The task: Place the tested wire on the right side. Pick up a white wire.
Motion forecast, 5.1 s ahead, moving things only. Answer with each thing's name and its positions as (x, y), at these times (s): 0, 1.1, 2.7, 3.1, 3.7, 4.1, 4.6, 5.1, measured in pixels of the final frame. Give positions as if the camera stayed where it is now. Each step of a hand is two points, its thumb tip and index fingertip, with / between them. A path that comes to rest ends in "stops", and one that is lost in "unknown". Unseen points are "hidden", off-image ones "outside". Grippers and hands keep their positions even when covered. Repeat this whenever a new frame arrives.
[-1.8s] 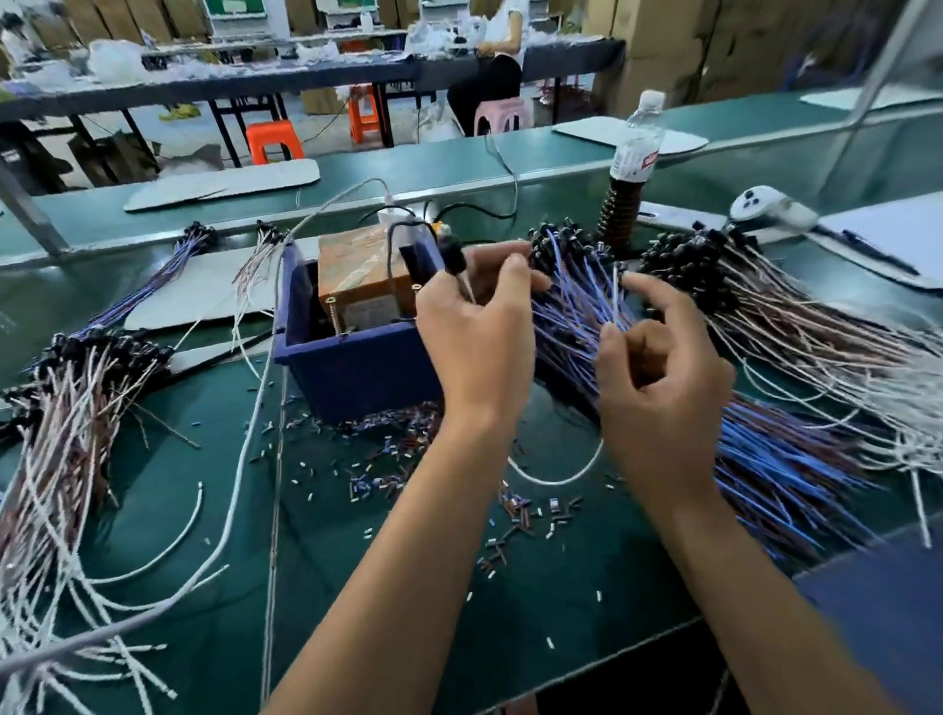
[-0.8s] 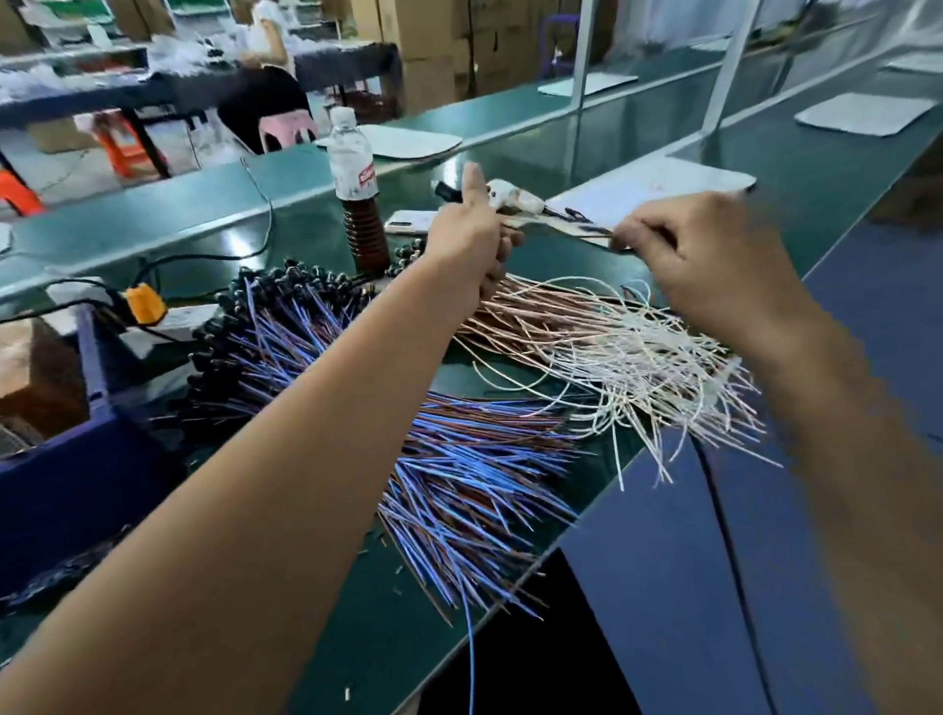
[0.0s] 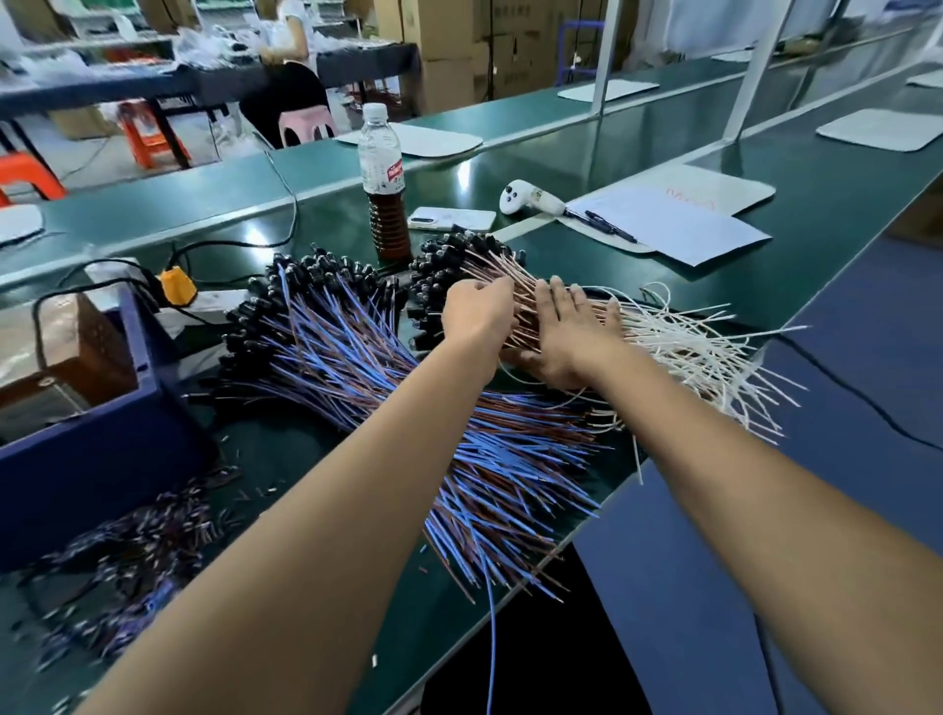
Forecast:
white and brown wire with black bulb holder: hidden hidden outside outside outside (103, 519) (119, 529) (78, 515)
left hand: (506, 293)/(515, 301) outside outside unknown
right hand: (510, 348)/(547, 279) outside outside outside (45, 445)/(60, 442) (80, 505)/(97, 495) (101, 500)/(111, 499) (117, 455)/(141, 465)

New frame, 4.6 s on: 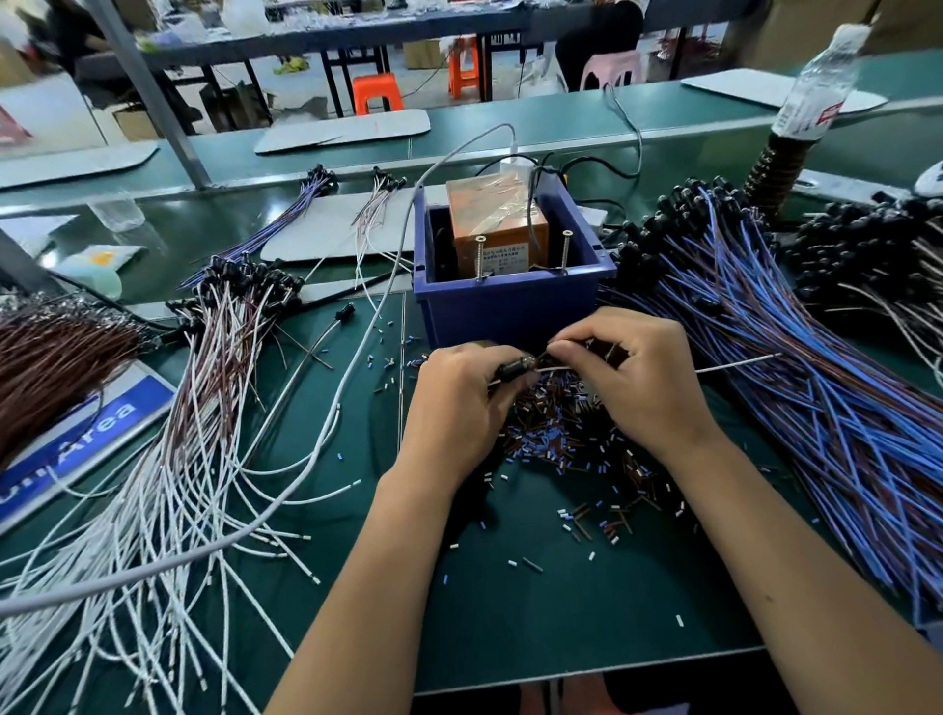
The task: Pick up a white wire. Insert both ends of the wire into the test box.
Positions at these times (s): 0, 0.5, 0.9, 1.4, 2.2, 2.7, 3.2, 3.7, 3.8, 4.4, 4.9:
white and brown wire with black bulb holder: (548, 370) (531, 346) (532, 328) (544, 341) (488, 528) (460, 557) (502, 515) (516, 440) (515, 440) (524, 432) (520, 430)
left hand: (532, 370)/(532, 362) (508, 354)/(506, 357) (512, 346)/(515, 349) (520, 349)/(525, 345) (495, 329)/(516, 333) (519, 353)/(541, 361) (499, 325)/(516, 335) (465, 306)/(461, 300) (449, 303)/(434, 308) (452, 297)/(467, 315) (444, 302)/(454, 298)
right hand: (554, 341)/(554, 344) (590, 310)/(596, 326) (639, 279)/(576, 335) (704, 292)/(667, 286) (546, 353)/(530, 373) (545, 328)/(537, 346) (517, 357)/(515, 369) (619, 300)/(604, 297) (614, 296)/(602, 287) (608, 289)/(596, 274) (616, 292)/(602, 283)

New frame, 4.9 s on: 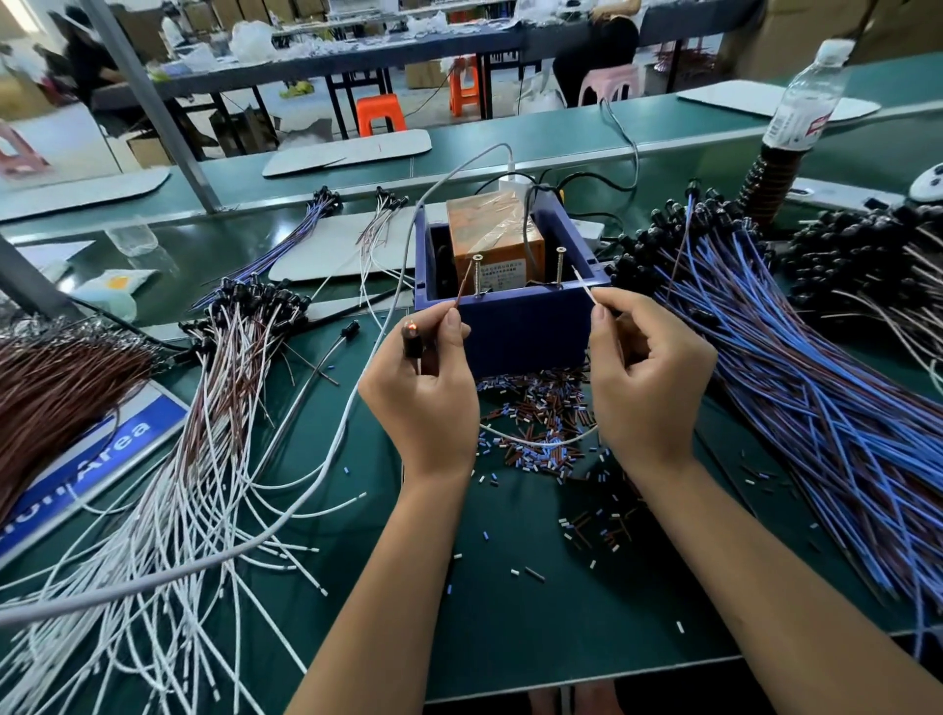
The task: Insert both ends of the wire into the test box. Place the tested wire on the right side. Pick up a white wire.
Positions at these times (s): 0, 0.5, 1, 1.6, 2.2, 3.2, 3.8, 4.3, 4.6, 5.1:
white and brown wire with black bulb holder: (520, 441) (896, 394) outside hidden hidden hidden hidden hidden hidden hidden
white and brown wire with black bulb holder: (290, 410) (290, 410) (290, 410) (290, 410) (290, 410) (334, 351) (330, 420) (355, 302) (409, 204) (563, 328)
left hand: (443, 318)/(453, 314) (858, 178)/(874, 183) outside outside (936, 288)/outside (302, 365)/(300, 354) (340, 377)/(332, 396) (248, 155)/(265, 156) outside/(18, 13) (537, 356)/(546, 331)
right hand: (610, 305)/(596, 296) outside outside outside (890, 325)/(901, 316) (351, 389)/(322, 381) (361, 396)/(345, 416) (342, 247)/(310, 301) (450, 217)/(450, 274) (560, 322)/(564, 330)

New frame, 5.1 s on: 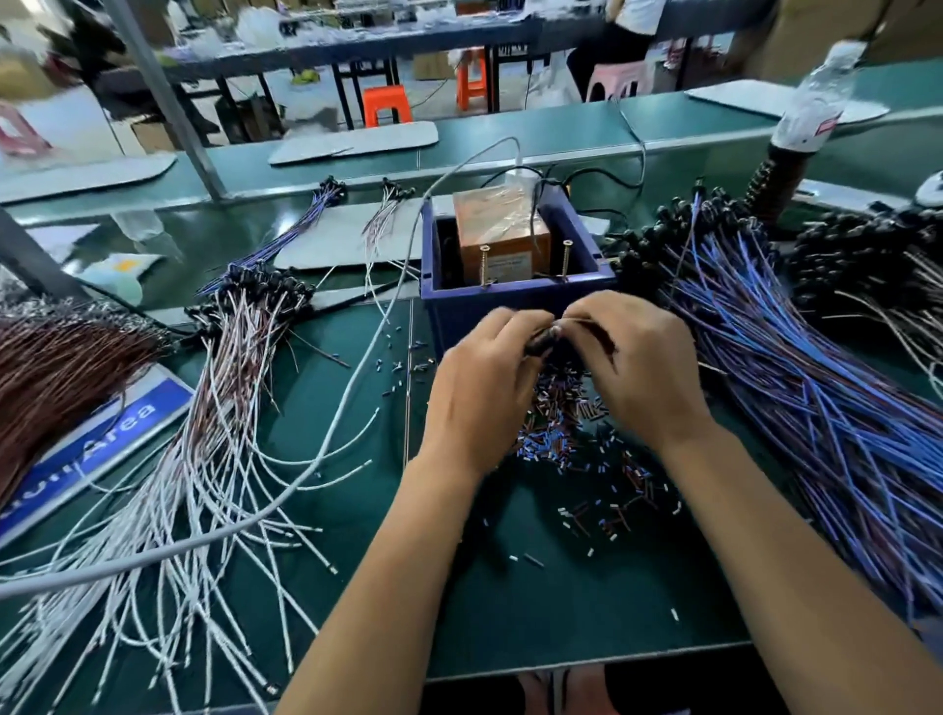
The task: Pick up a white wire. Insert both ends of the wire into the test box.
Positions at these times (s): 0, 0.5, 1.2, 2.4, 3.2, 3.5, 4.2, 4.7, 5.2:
white and brown wire with black bulb holder: (567, 321) (549, 347) (534, 324) (548, 388) (540, 462) (559, 467) (532, 490) (540, 496) (520, 440)
left hand: (541, 348)/(551, 324) (523, 357)/(531, 377) (494, 336)/(509, 359) (512, 332)/(524, 346) (542, 350)/(565, 371) (550, 368)/(562, 383) (541, 358)/(560, 378) (536, 365)/(553, 382) (448, 299)/(465, 314)
right hand: (565, 315)/(569, 323) (548, 354)/(550, 350) (617, 302)/(650, 291) (613, 300)/(606, 368) (556, 336)/(540, 348) (565, 328)/(560, 338) (571, 327)/(564, 341) (545, 348)/(527, 355) (617, 299)/(600, 294)

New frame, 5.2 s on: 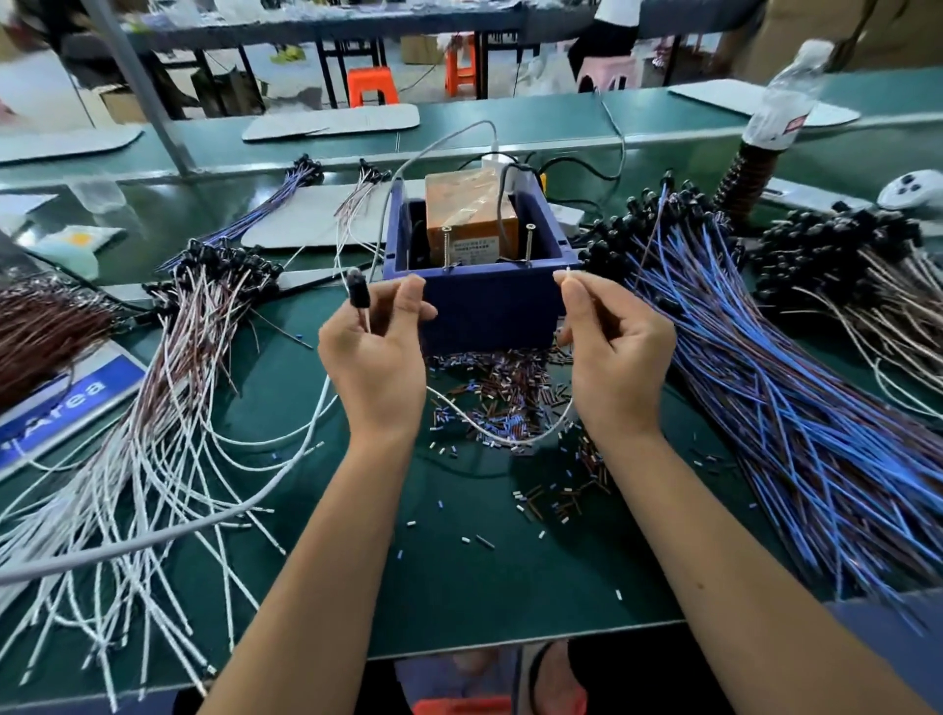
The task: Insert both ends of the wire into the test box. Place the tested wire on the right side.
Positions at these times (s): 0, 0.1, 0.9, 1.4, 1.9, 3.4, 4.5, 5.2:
white and brown wire with black bulb holder: (471, 422) (474, 408) (483, 409) (485, 413) (562, 406) outside hidden hidden
left hand: (408, 279)/(424, 295) (390, 271)/(413, 287) (427, 276)/(432, 277) (430, 277)/(435, 276) (526, 209)/(531, 215) outside (478, 362)/(468, 368) (186, 339)/(189, 321)
right hand: (577, 284)/(561, 279) (592, 279)/(577, 261) (554, 263)/(544, 250) (560, 267)/(550, 254) (647, 232)/(632, 221) outside (478, 364)/(483, 370) (226, 334)/(244, 339)

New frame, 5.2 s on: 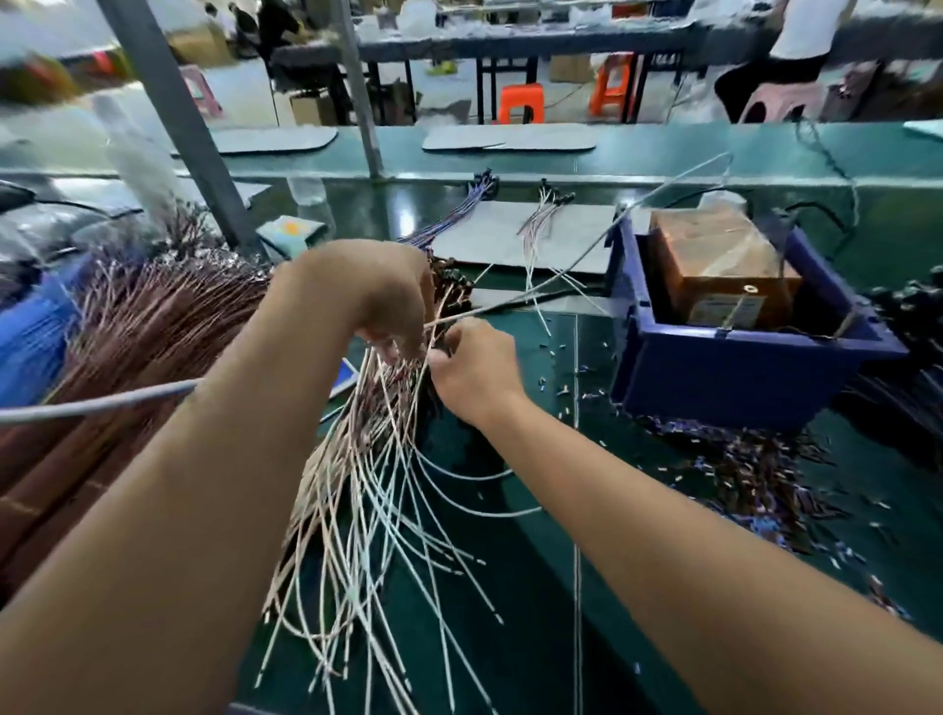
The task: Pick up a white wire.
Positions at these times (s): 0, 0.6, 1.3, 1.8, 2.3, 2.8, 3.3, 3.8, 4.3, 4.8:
white and brown wire with black bulb holder: hidden (463, 390) (564, 289) (791, 373) (813, 403) (837, 409) (839, 412) (837, 413) (806, 400) (839, 468)
left hand: (410, 353)/(411, 334) (438, 313)/(439, 306) (545, 98)/(583, 116) (782, 280)/(760, 316) (766, 409)/(747, 414) (803, 430)/(811, 460) (798, 429)/(811, 459) (798, 432)/(805, 460) (776, 417)/(787, 444) (793, 435)/(789, 455)
right hand: (431, 349)/(443, 355) (463, 352)/(478, 377) (561, 288)/(552, 291) (818, 368)/(809, 368) (869, 389)/(876, 381) (834, 402)/(827, 406) (846, 416)/(828, 432) (844, 418)/(836, 426) (898, 400)/(869, 393) outside

